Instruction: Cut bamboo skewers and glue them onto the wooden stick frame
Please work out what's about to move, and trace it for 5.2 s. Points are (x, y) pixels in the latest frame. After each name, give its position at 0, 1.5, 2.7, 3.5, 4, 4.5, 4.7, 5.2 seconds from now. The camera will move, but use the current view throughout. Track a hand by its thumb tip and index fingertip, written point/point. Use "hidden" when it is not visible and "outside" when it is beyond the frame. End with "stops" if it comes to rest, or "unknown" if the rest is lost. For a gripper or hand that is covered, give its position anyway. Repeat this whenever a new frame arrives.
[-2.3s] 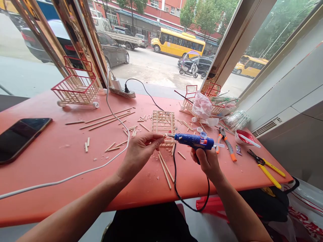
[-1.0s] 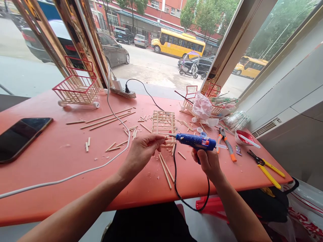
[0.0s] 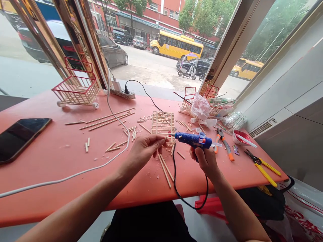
blue hot glue gun: (194, 140) (224, 147) stops
short bamboo stick piece: (166, 138) (166, 139) (182, 128) (183, 129) (180, 131) (177, 134) stops
longer bamboo skewer piece: (167, 167) (167, 167) (173, 170) (160, 144) (149, 134) (165, 155) (169, 161) (175, 172)
left hand: (168, 140)/(168, 142) (169, 142)/(169, 144) (165, 160)/(165, 170) (166, 140)/(165, 144) (152, 132)/(149, 133) (166, 155)/(169, 156) (168, 163)/(174, 163) (180, 159)/(176, 159)
right hand: (196, 146)/(192, 156) (165, 147)/(163, 147) (181, 131)/(181, 133) (182, 133)/(183, 137) (179, 135)/(179, 139) (176, 138)/(176, 143) (173, 139)/(176, 145) (174, 138)/(176, 142)

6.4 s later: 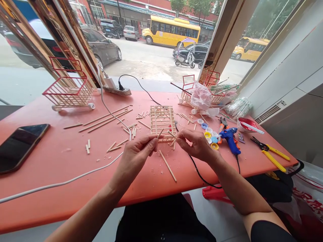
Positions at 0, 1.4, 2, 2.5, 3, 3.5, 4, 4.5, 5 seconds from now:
longer bamboo skewer piece: (156, 139) (159, 141) (160, 141) (160, 141) (160, 141) (163, 142) (163, 143) stops
left hand: (159, 140)/(163, 140) (164, 140)/(167, 143) (166, 141)/(166, 143) (165, 142)/(167, 143) (164, 142)/(164, 148) (164, 144)/(165, 148) (165, 145)/(167, 144) stops
right hand: (177, 139)/(179, 144) (176, 140)/(179, 149) (177, 138)/(180, 148) (178, 135)/(179, 147) (180, 132)/(174, 136) (178, 133)/(180, 134) (180, 132)/(182, 132) (180, 133)/(180, 133) (179, 134)/(178, 132)

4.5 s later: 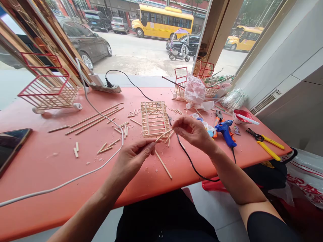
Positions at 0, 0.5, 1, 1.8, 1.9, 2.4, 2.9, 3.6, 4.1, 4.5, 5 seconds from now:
short bamboo stick piece: (169, 131) (169, 131) (175, 125) (171, 129) (171, 129) (170, 130) (169, 131) (168, 132) (165, 133) (163, 134) (168, 128)
longer bamboo skewer piece: (155, 141) (157, 141) (163, 136) (162, 140) (162, 140) (162, 140) (161, 141) (155, 148) (153, 148) (148, 152) (152, 148)
left hand: (157, 143)/(159, 141) (158, 143)/(159, 140) (169, 137)/(168, 141) (167, 139)/(168, 144) (167, 139)/(168, 144) (167, 139)/(166, 144) (167, 139)/(166, 143) (167, 140)/(164, 146) (165, 138)/(164, 144) (163, 136)/(162, 143) (164, 137)/(163, 140)
right hand: (173, 128)/(173, 128) (171, 130)/(170, 128) (177, 123)/(176, 123) (171, 127)/(172, 128) (171, 127)/(172, 128) (171, 127)/(172, 129) (171, 127)/(171, 129) (171, 131)/(170, 133) (172, 139)/(163, 139) (173, 140)/(158, 138) (174, 126)/(172, 127)

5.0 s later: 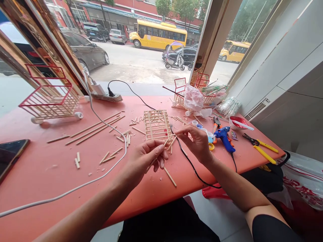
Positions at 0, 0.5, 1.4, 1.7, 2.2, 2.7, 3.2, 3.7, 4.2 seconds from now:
longer bamboo skewer piece: (157, 156) (162, 149) stops

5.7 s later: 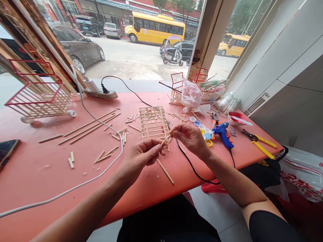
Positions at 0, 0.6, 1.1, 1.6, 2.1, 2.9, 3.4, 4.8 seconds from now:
left hand: (167, 144)/(164, 147) (164, 146)/(163, 146) (163, 143)/(163, 144) (162, 144)/(162, 146) (162, 144)/(162, 146) (161, 144)/(162, 148) (161, 144)/(161, 150) (160, 145)/(160, 151)
right hand: (171, 132)/(169, 135) (171, 132)/(169, 134) (171, 132)/(169, 134) (171, 133)/(168, 135) (170, 134)/(167, 135) (167, 136)/(165, 137) (167, 136)/(165, 138) (167, 136)/(165, 140)

